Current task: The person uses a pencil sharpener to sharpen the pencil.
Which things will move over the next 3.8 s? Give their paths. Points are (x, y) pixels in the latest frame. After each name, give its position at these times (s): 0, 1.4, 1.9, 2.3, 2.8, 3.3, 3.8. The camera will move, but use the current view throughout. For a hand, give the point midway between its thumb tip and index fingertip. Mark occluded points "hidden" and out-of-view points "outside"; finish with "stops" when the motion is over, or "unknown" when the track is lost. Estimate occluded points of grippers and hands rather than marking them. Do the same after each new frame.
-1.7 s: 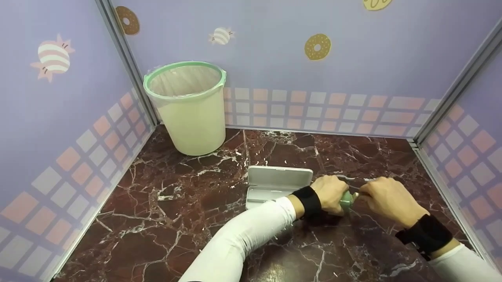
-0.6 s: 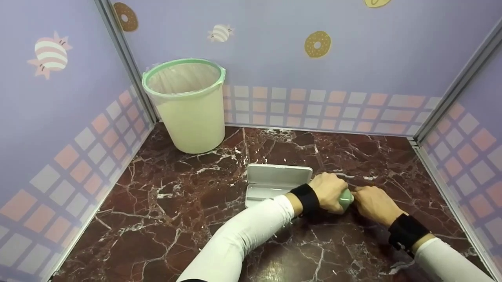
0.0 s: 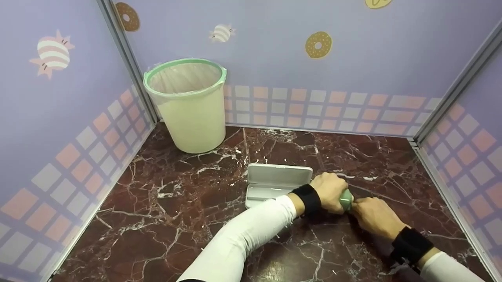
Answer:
right hand: (352, 210) (357, 198) (356, 193) (355, 187) (353, 200) (354, 206) (353, 214)

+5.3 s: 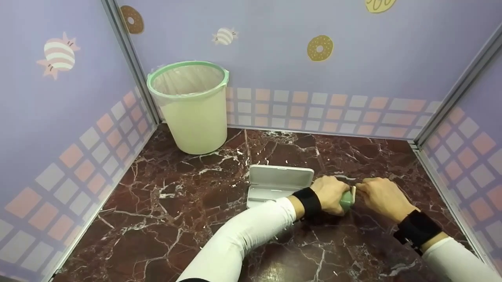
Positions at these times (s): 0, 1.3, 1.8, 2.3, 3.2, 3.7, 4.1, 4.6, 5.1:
right hand: (357, 189) (356, 205) (356, 213) (365, 211) (364, 194) (357, 193) (357, 203) (355, 214) (360, 211)

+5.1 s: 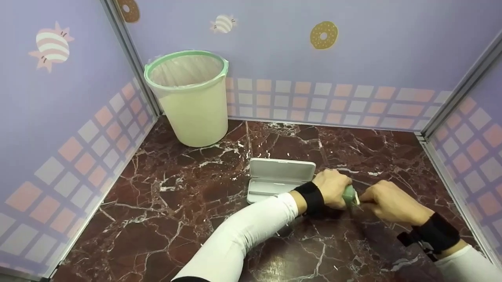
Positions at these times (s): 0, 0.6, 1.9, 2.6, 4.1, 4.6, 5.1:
right hand: (362, 205) (363, 189) (356, 203) (361, 210) (356, 187) (358, 199) (355, 209)

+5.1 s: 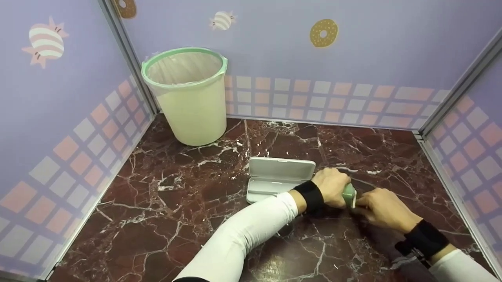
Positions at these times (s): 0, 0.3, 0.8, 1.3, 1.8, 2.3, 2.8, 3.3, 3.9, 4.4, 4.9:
right hand: (354, 208) (359, 201) (360, 191) (359, 182) (358, 190) (357, 205) (361, 208) (363, 190) (359, 183) (358, 194) (356, 202)

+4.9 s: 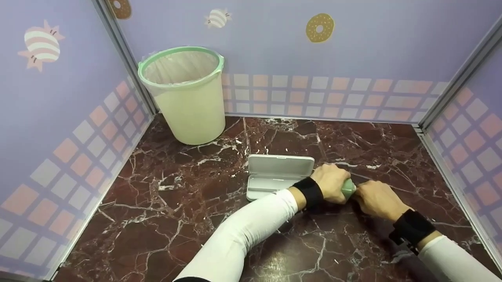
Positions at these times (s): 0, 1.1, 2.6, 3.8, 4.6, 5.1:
right hand: (355, 197) (361, 184) (355, 200) (364, 181) (359, 189) (355, 202)

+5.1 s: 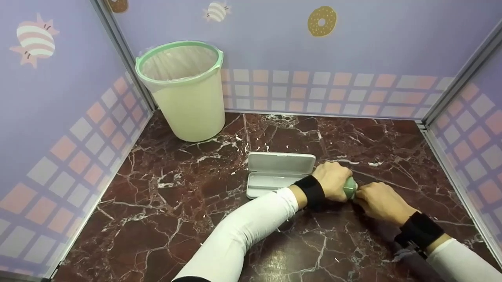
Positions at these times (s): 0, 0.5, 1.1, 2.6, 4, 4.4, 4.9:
right hand: (356, 200) (362, 201) (364, 183) (357, 202) (365, 180) (359, 176) (361, 190)

